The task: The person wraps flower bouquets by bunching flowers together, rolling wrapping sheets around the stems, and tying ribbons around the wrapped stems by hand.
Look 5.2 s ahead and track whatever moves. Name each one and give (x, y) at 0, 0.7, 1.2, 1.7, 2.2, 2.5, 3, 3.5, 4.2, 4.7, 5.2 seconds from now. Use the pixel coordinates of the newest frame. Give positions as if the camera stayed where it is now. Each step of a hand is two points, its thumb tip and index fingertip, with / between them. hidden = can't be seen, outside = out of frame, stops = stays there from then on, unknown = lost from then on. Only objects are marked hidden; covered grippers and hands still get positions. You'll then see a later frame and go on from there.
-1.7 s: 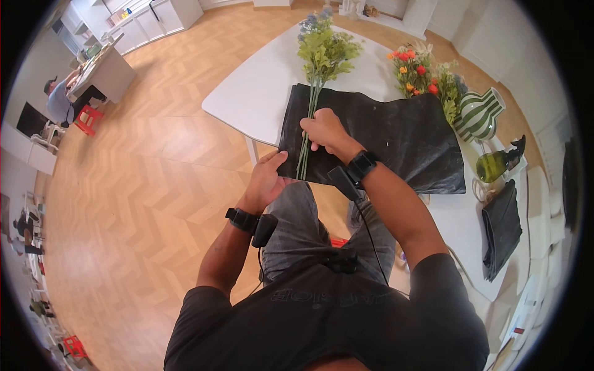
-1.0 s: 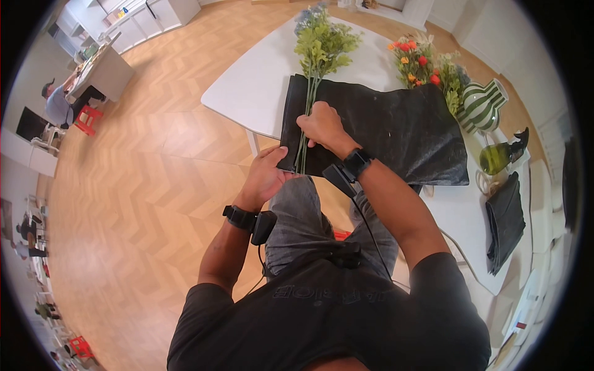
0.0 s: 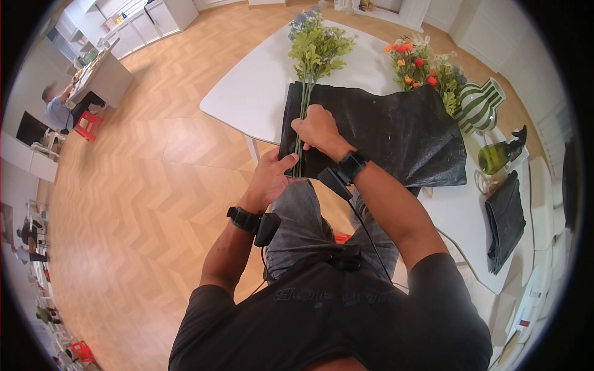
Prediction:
left hand: (295, 155)/(303, 147) (295, 157)/(302, 154) (296, 157)/(301, 159) (287, 143)/(288, 141) (298, 147)/(293, 130) (303, 147)/(295, 125) (301, 148)/(298, 124) (302, 147)/(298, 127) stops
right hand: (299, 122)/(305, 132) (294, 126)/(306, 118) (292, 127)/(300, 125) (293, 129)/(299, 126) (298, 126)/(304, 135) (301, 124)/(304, 134) (290, 110)/(304, 106) (294, 91)/(297, 94) (308, 85)/(313, 93) (299, 115)/(308, 122) (304, 116)/(312, 122)

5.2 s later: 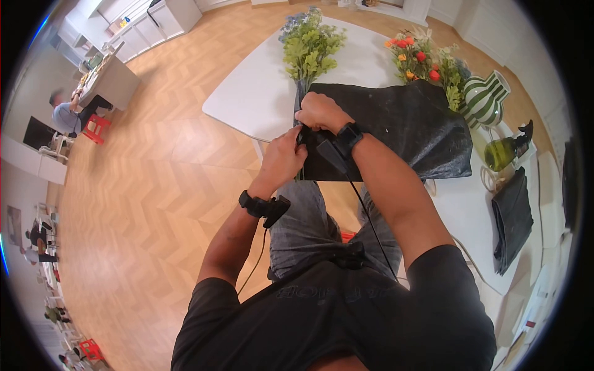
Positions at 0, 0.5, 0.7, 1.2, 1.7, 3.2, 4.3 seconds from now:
green leafy bouquet with blue flowers: (307, 63) (307, 64) (307, 63) (309, 61) (307, 60) (262, 59) (219, 59)
black wrapping sheet: (388, 129) (387, 129) (388, 128) (388, 128) (387, 127) (393, 85) (345, 64)
left hand: (300, 147)/(298, 128) (295, 157)/(295, 162) (299, 157)/(302, 162) (303, 162)/(316, 164) (303, 160)/(315, 162) (357, 122)/(363, 125) (277, 81)/(285, 75)
right hand: (303, 115)/(311, 121) (308, 119)/(310, 126) (299, 116)/(312, 125) (306, 117)/(311, 126) (301, 113)/(309, 124) (312, 95)/(322, 98) (320, 63)/(320, 59)

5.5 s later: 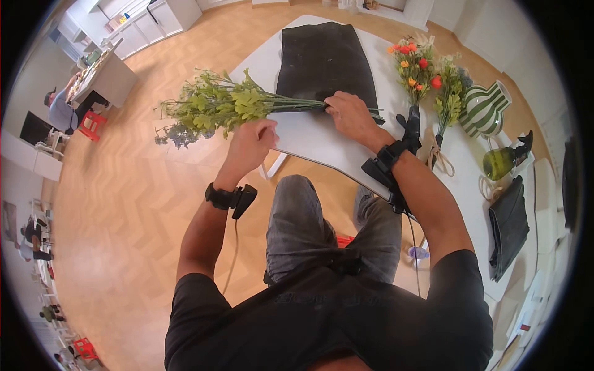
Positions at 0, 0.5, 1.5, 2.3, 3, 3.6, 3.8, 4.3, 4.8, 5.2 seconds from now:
green leafy bouquet with blue flowers: (246, 105) (224, 108) (236, 119) (231, 121) (224, 118) (226, 118) (233, 119) (242, 121) stops
left hand: (273, 134)/(277, 131) (278, 127)/(292, 109) (286, 127)/(288, 122) (287, 127)/(287, 122) (285, 123)/(286, 124) (288, 120)/(290, 118) (295, 121)/(299, 115) (321, 121)/(320, 119) (320, 118)/(318, 115) (313, 117)/(318, 113)
right hand: (330, 111)/(327, 105) (330, 119)/(328, 116) (350, 127)/(345, 121) (355, 127)/(355, 126) stops

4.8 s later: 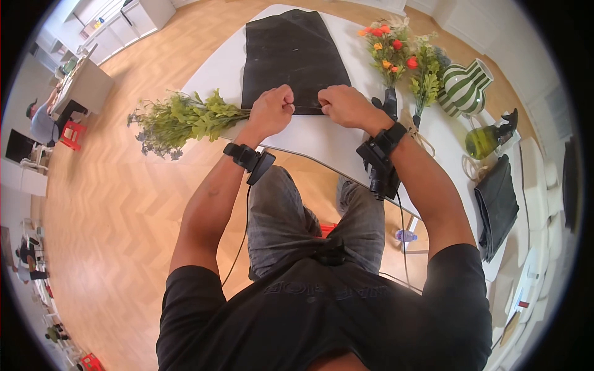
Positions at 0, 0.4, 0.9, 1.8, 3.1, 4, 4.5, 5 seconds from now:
left hand: (289, 106)/(287, 103) (282, 105)/(287, 102) (281, 109)/(285, 104) (282, 110)/(285, 108) (280, 112)/(284, 111) (282, 114)/(285, 112) (280, 120)/(285, 117) (279, 116)/(284, 112)

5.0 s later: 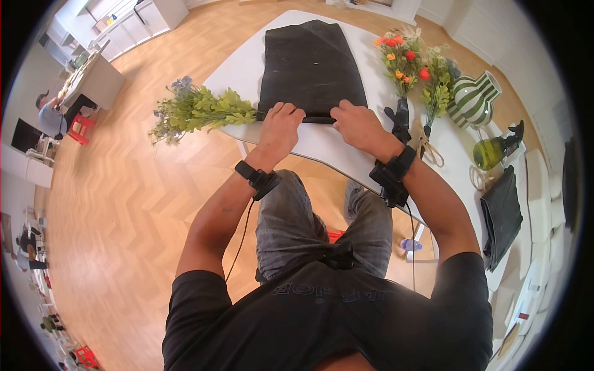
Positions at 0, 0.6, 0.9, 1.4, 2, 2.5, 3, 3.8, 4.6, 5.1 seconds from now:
green leafy bouquet with blue flowers: (221, 110) (232, 111) (233, 110) (233, 110) (233, 110) (234, 109) (234, 111) (232, 106) (227, 103) (227, 103)
black wrapping sheet: (310, 70) (325, 73) (329, 74) (330, 76) (331, 75) (331, 74) (334, 74) (334, 75) (323, 80) (324, 81)
right hand: (340, 124)/(339, 122) (330, 134)/(330, 125) (337, 130)/(337, 125) (338, 127)/(336, 125) (331, 126)/(331, 125) (332, 127)/(332, 124) (334, 123)/(332, 121) (336, 129)/(333, 126) (347, 101)/(343, 90) (346, 92)/(347, 86)

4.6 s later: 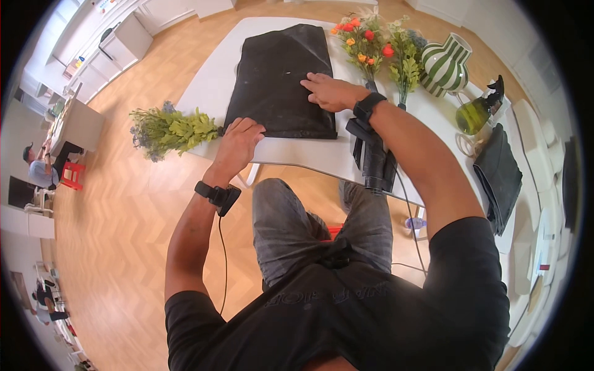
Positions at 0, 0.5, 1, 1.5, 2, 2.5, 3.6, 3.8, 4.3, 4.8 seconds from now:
left hand: (260, 136)/(262, 130) (257, 137)/(259, 132) (255, 142)/(259, 137) (254, 146)/(259, 138) (253, 149)/(258, 141) (253, 147)/(257, 141) (255, 139)/(255, 139) (255, 140)/(256, 139) (255, 145)/(258, 139) (253, 145)/(256, 141)
right hand: (311, 98)/(306, 88) (308, 90)/(308, 83) (291, 71)/(291, 58) (298, 57)/(301, 45) (301, 52)/(308, 39) (303, 48)/(312, 33) unknown

